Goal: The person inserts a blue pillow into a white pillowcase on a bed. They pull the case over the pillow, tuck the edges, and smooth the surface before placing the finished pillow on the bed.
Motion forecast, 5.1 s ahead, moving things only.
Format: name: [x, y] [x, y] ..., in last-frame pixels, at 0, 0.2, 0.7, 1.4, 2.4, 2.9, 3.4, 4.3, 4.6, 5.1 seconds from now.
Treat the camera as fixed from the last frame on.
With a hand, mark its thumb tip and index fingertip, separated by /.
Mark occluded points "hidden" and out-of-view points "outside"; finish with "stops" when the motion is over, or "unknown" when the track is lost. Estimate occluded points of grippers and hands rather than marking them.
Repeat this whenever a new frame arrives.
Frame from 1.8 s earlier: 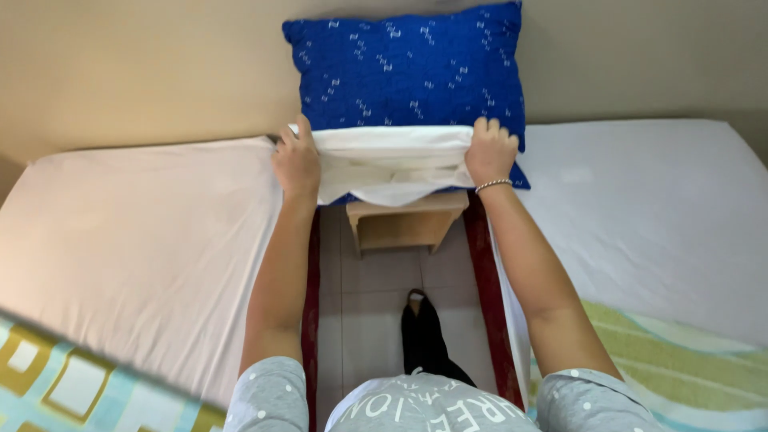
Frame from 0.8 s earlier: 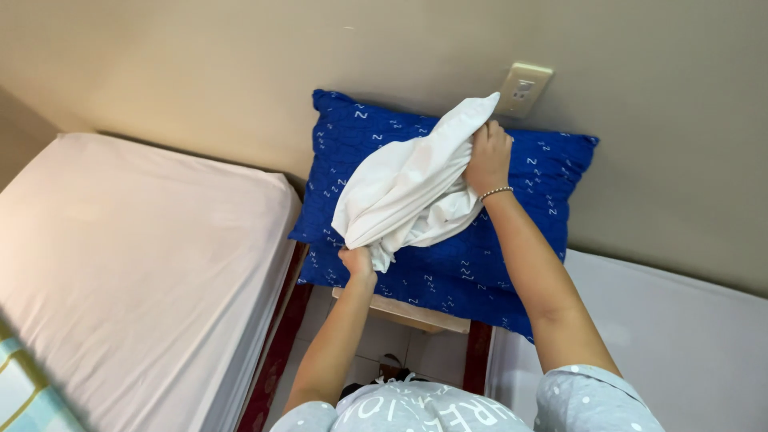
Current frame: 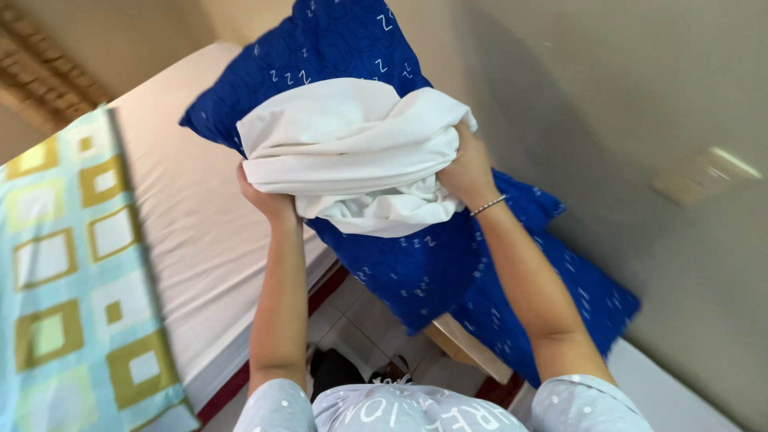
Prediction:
white pillowcase: [354, 154] [275, 154] [264, 176] [271, 198] [258, 163] [225, 132] [115, 63] [186, 126] [168, 127] [170, 123]
blue pillow with Z pattern: [372, 162] [275, 157] [252, 161] [265, 177] [255, 179] [253, 178] [219, 151] [200, 150] [193, 145] [225, 152]
left hand: [263, 158]/[259, 149] [182, 166]/[177, 157] [189, 166]/[178, 161] [206, 186]/[198, 182] [211, 198]/[198, 195] [194, 175]/[186, 169] [56, 107]/[38, 99] [167, 171]/[152, 161] [143, 159]/[138, 161] [184, 125]/[172, 105]
right hand: [428, 145]/[439, 120] [344, 146]/[353, 118] [314, 175]/[320, 159] [327, 207]/[321, 198] [261, 103]/[266, 100] [223, 63]/[222, 54] [161, 19]/[153, 2] [163, 177]/[181, 169] [171, 155]/[179, 155] [209, 147]/[199, 141]

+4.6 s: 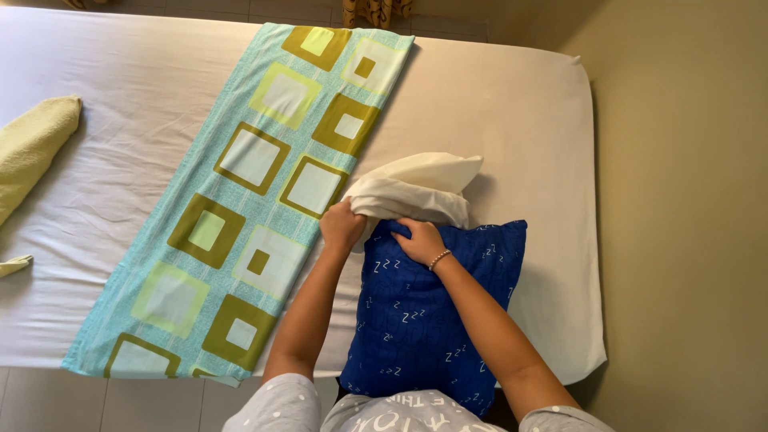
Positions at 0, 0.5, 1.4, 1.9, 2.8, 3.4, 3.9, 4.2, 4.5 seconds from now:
white pillowcase: [414, 190] [424, 214] [467, 344] [451, 336] [475, 326] [477, 316] [474, 292] [428, 359] [368, 309]
blue pillow with Z pattern: [430, 310] [450, 336] outside outside outside outside [504, 430] outside outside
left hand: [363, 206]/[357, 198] [440, 268]/[450, 238] [523, 408]/[530, 387] [400, 346]/[402, 340] [492, 401]/[497, 363] [447, 319]/[415, 317] [449, 328]/[420, 329] [500, 369]/[506, 331] [453, 282]/[443, 257]
right hand: [391, 233]/[396, 227] [429, 242]/[427, 224] [492, 331]/[524, 311] [491, 309]/[494, 307] [505, 303]/[515, 298] [550, 312]/[566, 312] [543, 269]/[592, 257] [500, 292]/[496, 287] [469, 341]/[472, 331]

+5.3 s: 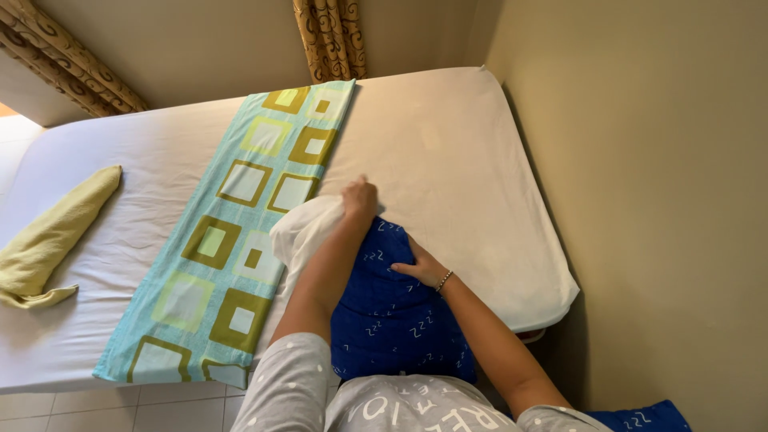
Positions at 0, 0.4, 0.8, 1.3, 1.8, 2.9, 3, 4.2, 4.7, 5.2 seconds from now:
white pillowcase: [306, 230] [352, 222] [353, 221] [375, 235] [390, 225] [353, 236] [363, 241] [350, 239] [344, 245] [368, 239]
left hand: [368, 197]/[367, 193] [431, 236]/[431, 230] [406, 243]/[401, 221] [442, 280]/[435, 268] [349, 213]/[344, 210] [422, 232]/[422, 226] [430, 245]/[432, 235] [385, 253]/[386, 228] [371, 260]/[356, 250] [302, 245]/[304, 247]
right hand: [392, 268]/[394, 230] [402, 228]/[407, 217] [408, 248]/[415, 222] [425, 247]/[425, 236] [420, 243]/[422, 227] [418, 256]/[422, 235] [436, 270]/[433, 255] [416, 256]/[420, 248] [404, 231]/[407, 223] [420, 234]/[429, 220]

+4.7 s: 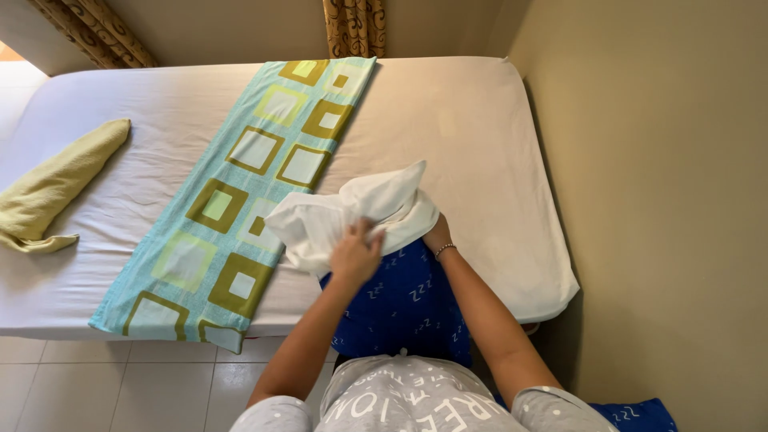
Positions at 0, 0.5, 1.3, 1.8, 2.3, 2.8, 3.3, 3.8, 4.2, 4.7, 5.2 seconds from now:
white pillowcase: [354, 218] [377, 216] [368, 197] [384, 218] [378, 208] [390, 208] [399, 205] [421, 171] [431, 173] [443, 170] [475, 185]
blue pillow with Z pattern: [396, 286] [391, 281] [391, 275] [398, 277] [396, 271] [397, 274] [412, 275] [373, 257] [380, 267] [393, 267] [410, 276]
left hand: [382, 235]/[368, 224] [312, 215]/[313, 218] [418, 236]/[413, 211] [432, 282]/[432, 267] [435, 246]/[431, 228] [412, 300]/[413, 267] [358, 235]/[359, 247] [400, 193]/[385, 203] [412, 225]/[404, 225] [429, 257]/[419, 220] [397, 216]/[402, 213]
right hand: [414, 211]/[417, 204] [429, 216]/[439, 203] [437, 238]/[437, 244] [437, 179]/[438, 167] [398, 186]/[412, 180] [415, 162]/[422, 160] [411, 166]/[402, 145] [401, 109]/[414, 76] [405, 215]/[412, 198] [425, 208]/[417, 196] [449, 219]/[460, 211]

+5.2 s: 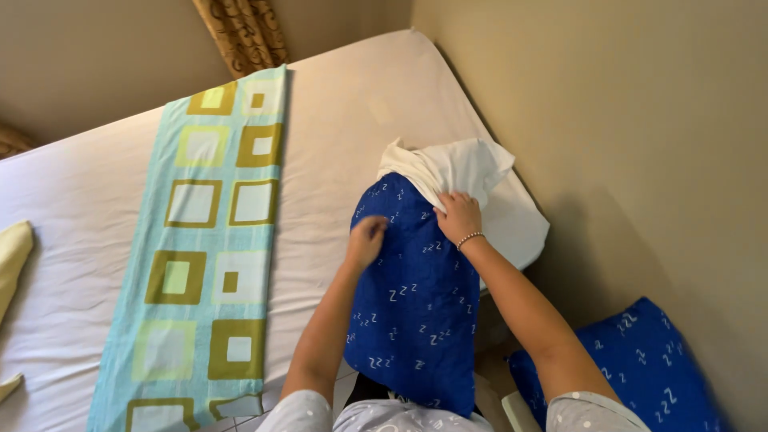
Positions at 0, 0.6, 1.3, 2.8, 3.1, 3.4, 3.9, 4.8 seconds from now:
white pillowcase: [446, 170] [446, 181] [403, 182] [401, 194] [370, 197] [359, 178] [346, 189] [347, 174]
blue pillow with Z pattern: [418, 278] [428, 287] [418, 281] [401, 275] [394, 279] [389, 269] [381, 271] [382, 271]
left hand: [382, 226]/[386, 221] [392, 233]/[388, 233] [414, 257]/[383, 229] [355, 243]/[350, 218] [379, 248]/[371, 232] [355, 215]/[351, 203] [358, 222]/[353, 208] [348, 200]/[349, 185]
right hand: [434, 211]/[441, 200] [429, 204]/[434, 195] [405, 200]/[396, 191] [400, 260]/[400, 235] [396, 233]/[393, 204] [387, 204]/[377, 189] [354, 197]/[355, 172] [371, 182]/[371, 179]

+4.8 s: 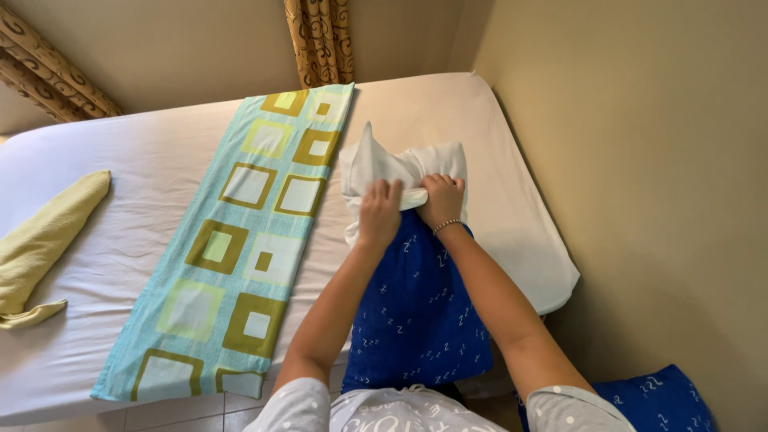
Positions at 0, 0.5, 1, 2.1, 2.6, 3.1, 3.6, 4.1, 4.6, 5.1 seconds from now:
white pillowcase: [402, 178] [414, 190] [401, 197] [383, 198] [405, 230] [398, 221] [390, 230] [377, 238] stops
blue pillow with Z pattern: [414, 274] [414, 279] [416, 283] [411, 277] [413, 283] [410, 285] [405, 291] [401, 297] stops
left hand: [398, 200]/[403, 186] [360, 219]/[359, 213] [372, 253]/[357, 248] [404, 251]/[395, 240] [413, 320]/[412, 315] [392, 198]/[390, 182] [393, 190]/[388, 194] [388, 198]/[383, 194] [393, 193]/[392, 198] [410, 235]/[398, 208]
right hand: [420, 191]/[421, 188] [430, 211]/[426, 198] [428, 212]/[438, 198] [411, 227]/[429, 186] [449, 142]/[458, 141] [441, 169]/[438, 168] [437, 190]/[447, 175] [420, 202]/[422, 202] [427, 222]/[440, 207] [447, 212]/[442, 216]

